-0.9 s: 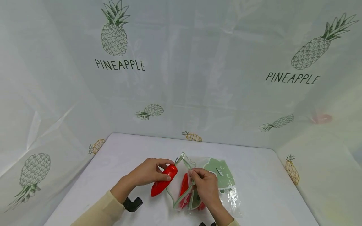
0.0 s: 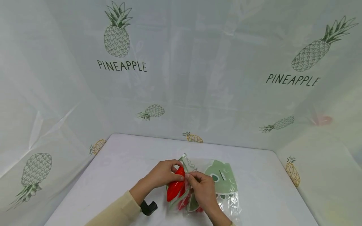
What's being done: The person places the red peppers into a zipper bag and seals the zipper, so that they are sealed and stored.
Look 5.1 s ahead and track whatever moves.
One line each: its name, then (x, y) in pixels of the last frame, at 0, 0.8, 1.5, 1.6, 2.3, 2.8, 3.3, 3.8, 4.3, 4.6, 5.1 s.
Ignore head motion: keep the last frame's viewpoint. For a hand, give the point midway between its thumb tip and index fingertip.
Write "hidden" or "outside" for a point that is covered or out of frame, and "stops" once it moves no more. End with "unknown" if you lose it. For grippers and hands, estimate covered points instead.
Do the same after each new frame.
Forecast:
red chili pepper: (176, 185) (181, 189) (184, 189) (186, 189) (188, 184) (186, 186) stops
left hand: (184, 175) (185, 182) (187, 181) (189, 182) (191, 184) (185, 178) (178, 162) (189, 154) (195, 161) (192, 160) (186, 153)
right hand: (186, 177) (191, 173) (187, 176) (189, 174) (194, 172) (194, 172) (194, 173) (193, 174) (194, 175) (194, 176) (197, 173)

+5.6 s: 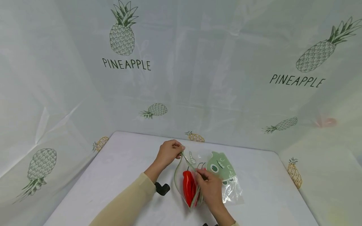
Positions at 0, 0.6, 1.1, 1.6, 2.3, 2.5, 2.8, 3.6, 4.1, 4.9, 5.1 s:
red chili pepper: (188, 186) (188, 184) (184, 177) (183, 175) (191, 176) (192, 176) (195, 180) hidden hidden hidden hidden
clear zipper bag with green dinosaur print: (209, 179) (206, 175) (202, 170) (200, 167) (197, 164) (194, 165) (192, 166) (194, 166) stops
left hand: (185, 149) (184, 146) (183, 141) (183, 139) (168, 145) (164, 153) (161, 173) (169, 201) (169, 197) (172, 194) (172, 194)
right hand: (197, 174) (197, 180) (189, 196) (183, 200) (207, 193) (213, 192) (221, 191) (229, 184) (231, 184) (228, 187) (217, 187)

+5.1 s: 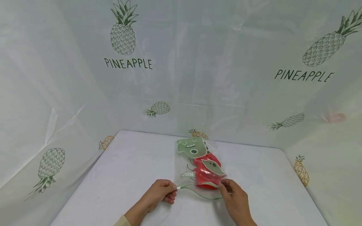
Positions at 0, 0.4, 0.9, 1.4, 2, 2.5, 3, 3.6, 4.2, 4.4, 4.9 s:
left hand: (178, 193) (176, 192) (176, 194) (175, 196) (174, 198) (174, 199) (175, 199) (173, 197) (172, 195) stops
right hand: (222, 185) (203, 192) (180, 199) (175, 196) (174, 196) (174, 196) (175, 197) (178, 195) (181, 195) (182, 194) (185, 193)

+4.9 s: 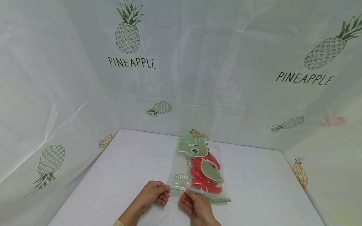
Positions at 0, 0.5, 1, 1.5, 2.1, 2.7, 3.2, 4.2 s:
clear zipper bag with green dinosaur print: (197, 168) (196, 168) (196, 167) (195, 166) (193, 166) (192, 165) stops
left hand: (170, 193) (168, 192) (167, 192) (166, 191) (163, 191) (162, 191) stops
right hand: (186, 193) (188, 194) (190, 193) (194, 194) (198, 194) (204, 194) (211, 195) (221, 195)

